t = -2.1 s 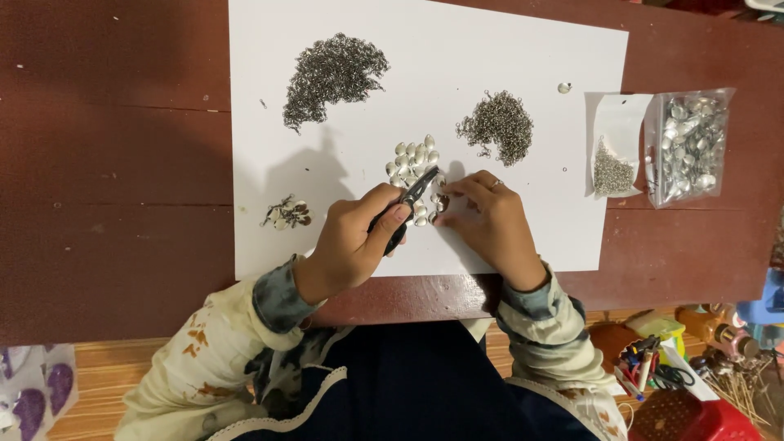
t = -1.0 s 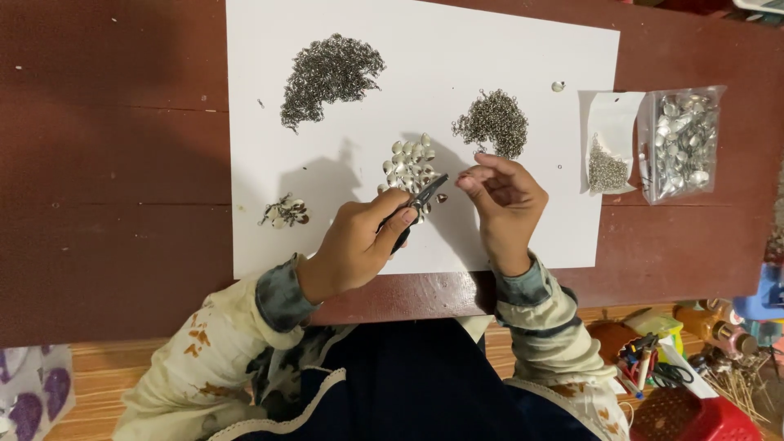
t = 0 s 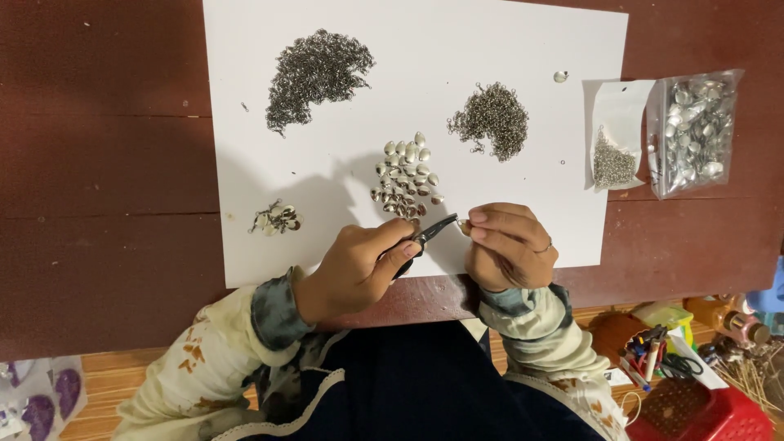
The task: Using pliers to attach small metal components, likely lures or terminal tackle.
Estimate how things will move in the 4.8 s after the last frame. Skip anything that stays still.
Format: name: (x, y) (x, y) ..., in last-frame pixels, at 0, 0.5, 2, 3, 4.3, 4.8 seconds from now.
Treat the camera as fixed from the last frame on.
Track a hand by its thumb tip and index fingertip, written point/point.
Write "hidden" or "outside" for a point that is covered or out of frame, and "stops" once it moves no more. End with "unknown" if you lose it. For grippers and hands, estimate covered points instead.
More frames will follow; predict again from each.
black-handled pliers: (420, 239) (419, 241) (420, 231) (421, 242) (414, 233) (416, 223)
silver oval spinner blade: (464, 228) (464, 230) (464, 208) (470, 233) (459, 214) (463, 211)
left hand: (408, 240)/(413, 251) (409, 240)/(410, 255) (408, 235)/(413, 245) (410, 248)/(421, 245) (402, 239)/(412, 241) (402, 229)/(417, 214)
right hand: (462, 215)/(470, 232) (466, 216)/(470, 235) (459, 201)/(464, 197) (466, 222)/(478, 238) (453, 206)/(462, 202) (460, 202)/(467, 202)

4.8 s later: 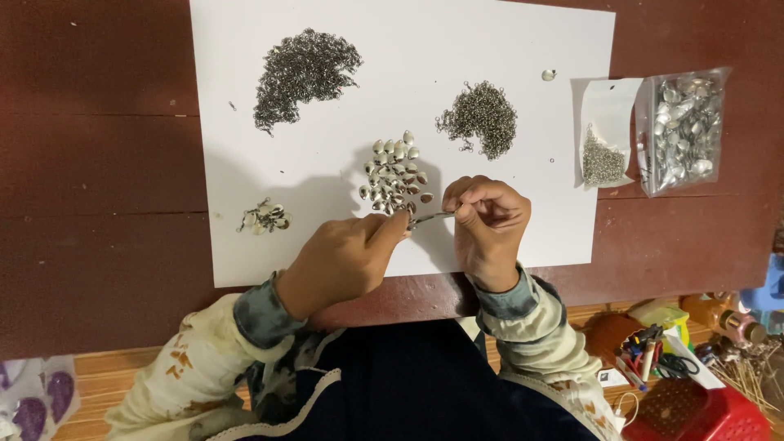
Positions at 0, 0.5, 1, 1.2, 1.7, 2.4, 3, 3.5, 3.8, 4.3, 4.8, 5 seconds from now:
black-handled pliers: (409, 224) (401, 224) (392, 216) (391, 220) (392, 239) (384, 228) (390, 237) (389, 228) (395, 215) (399, 218) stops
silver oval spinner blade: (457, 212) (442, 210) (437, 221) (435, 225) (431, 237) hidden hidden hidden hidden hidden hidden hidden
left hand: (396, 231)/(411, 215) (373, 227)/(378, 211) (366, 219)/(367, 209) (363, 225)/(368, 213) (361, 251)/(382, 230) (355, 231)/(365, 218) (359, 254)/(378, 229) (357, 238)/(370, 222) (359, 221)/(376, 208) (366, 221)/(382, 209) (372, 227)/(381, 223) (369, 227)/(383, 217)
right hand: (453, 203)/(461, 203) (443, 205)/(441, 204) (429, 193)/(427, 199) (427, 204)/(427, 212) (426, 225)/(428, 230) (425, 210)/(420, 213) (438, 216)/(431, 224) (432, 207)/(426, 216) (430, 197)/(426, 205) (437, 198)/(428, 205) stops

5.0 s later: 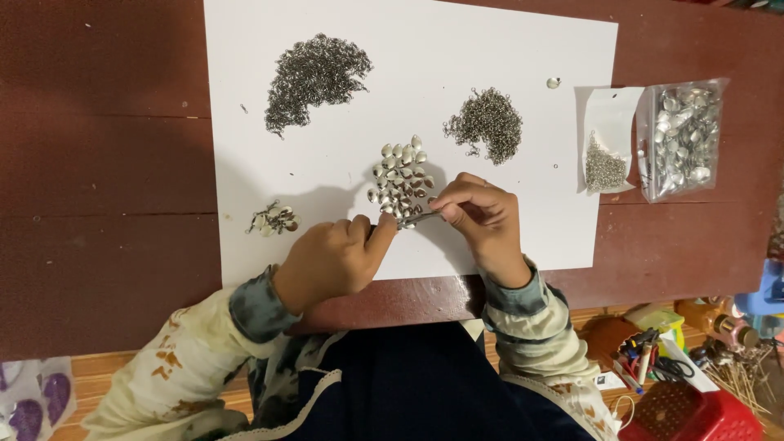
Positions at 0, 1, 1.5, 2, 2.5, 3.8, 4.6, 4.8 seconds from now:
black-handled pliers: (399, 222) (340, 235) (280, 199) (301, 190) (390, 196) (406, 216) (407, 226) (407, 227)
small metal swivel with ring: hidden hidden hidden hidden hidden (438, 187) (440, 205) (441, 205)
left hand: (371, 226)/(384, 217) (349, 244)/(334, 246) (281, 218)/(259, 224) (307, 210)/(292, 200) (392, 213)/(379, 202) (397, 229)/(412, 213) (397, 237)/(415, 217) (396, 238)/(415, 216)
right hand: (439, 203)/(431, 208) (363, 232)/(359, 228) (302, 214)/(284, 214) (472, 144)/(479, 123) (506, 122)/(503, 124) (451, 182)/(456, 181) (436, 208)/(445, 201) (437, 210)/(446, 203)

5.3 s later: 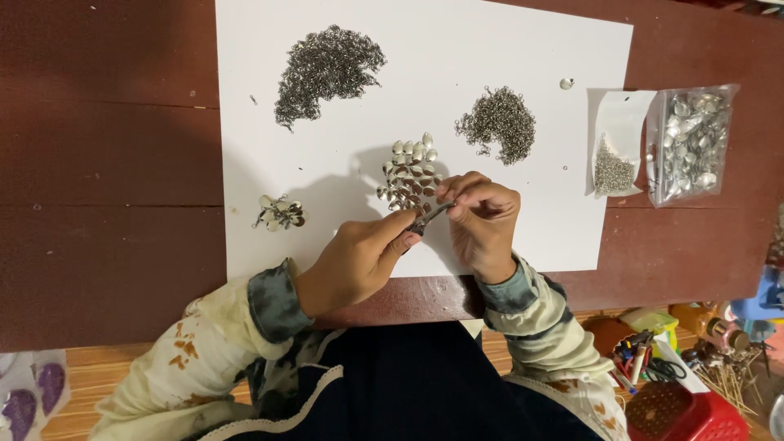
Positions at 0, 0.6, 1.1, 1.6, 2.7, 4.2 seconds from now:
black-handled pliers: (419, 224) (417, 224) (416, 225) (416, 222) (415, 222) (396, 194)
left hand: (406, 236)/(424, 216) (407, 233)/(424, 220) (407, 233)/(412, 240) (410, 227)/(417, 235) (408, 230)/(409, 240) (388, 201)/(396, 215)
right hand: (448, 207)/(458, 202) (444, 206)/(455, 201) (441, 209)/(454, 203) (440, 203)/(451, 197) (437, 203)/(443, 196) (425, 214)/(427, 198)

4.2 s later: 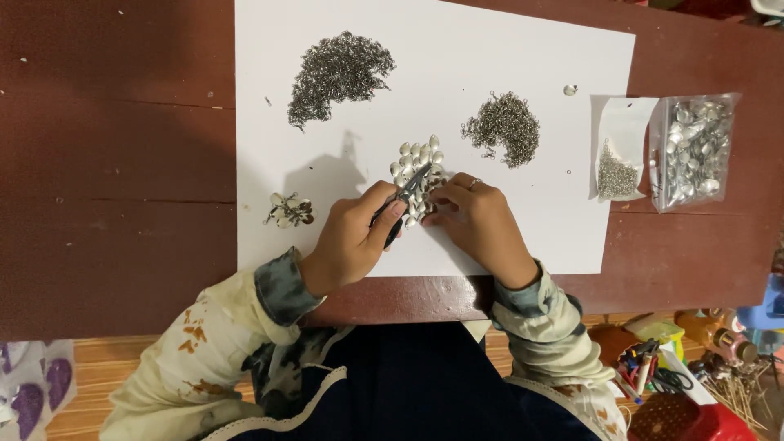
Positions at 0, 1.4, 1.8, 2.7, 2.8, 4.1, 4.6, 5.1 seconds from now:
black-handled pliers: (402, 196) (405, 198) (407, 199) (406, 197) (406, 199) (421, 228) (422, 230) (424, 238)
left hand: (395, 202)/(402, 217) (397, 207)/(403, 217) (398, 209)/(404, 219) (397, 204)/(400, 214) (395, 207)/(401, 217) (411, 232)/(416, 242) (413, 233)/(420, 243) (415, 242)/(418, 255)
right hand: (430, 216)/(432, 200) (421, 202)/(426, 192) (420, 201)/(427, 197) (433, 193)/(431, 193) (445, 185)/(442, 185) (462, 205)/(464, 217) (464, 205)/(467, 219) (468, 211)/(470, 226)

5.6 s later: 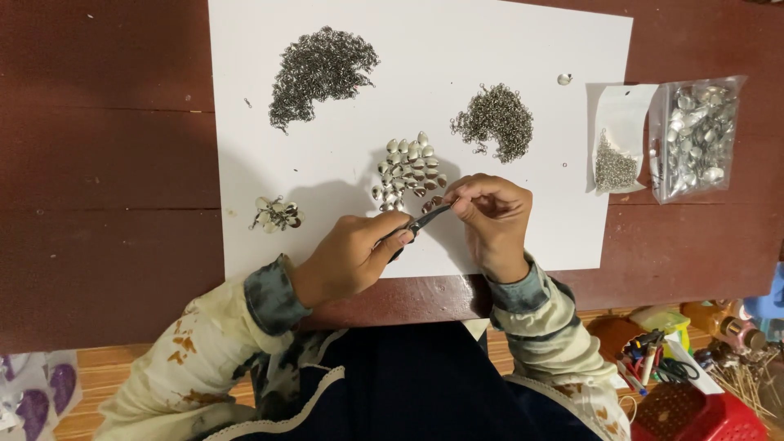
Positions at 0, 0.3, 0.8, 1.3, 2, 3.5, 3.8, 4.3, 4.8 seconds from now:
black-handled pliers: (414, 227) (414, 224) (410, 221) (403, 213) (405, 215) (403, 215) (405, 216) (393, 216) (295, 216)
silver oval spinner blade: (456, 203) (450, 204) hidden hidden hidden (432, 204) (434, 203) hidden hidden
left hand: (403, 232)/(412, 236) (403, 232)/(418, 218) (377, 227)/(400, 209) (373, 223)/(385, 212) (371, 222)/(389, 211) (374, 217)/(391, 206) (378, 217)/(390, 207) (396, 223)/(394, 217) (300, 225)/(284, 236)
right hand: (451, 202)/(460, 195) (451, 202)/(460, 200) (450, 201)/(458, 201) (436, 195)/(433, 199) (440, 197)/(435, 202) (442, 196)/(434, 197) (441, 195)/(433, 198) (411, 211)/(411, 213) (314, 215)/(309, 214)

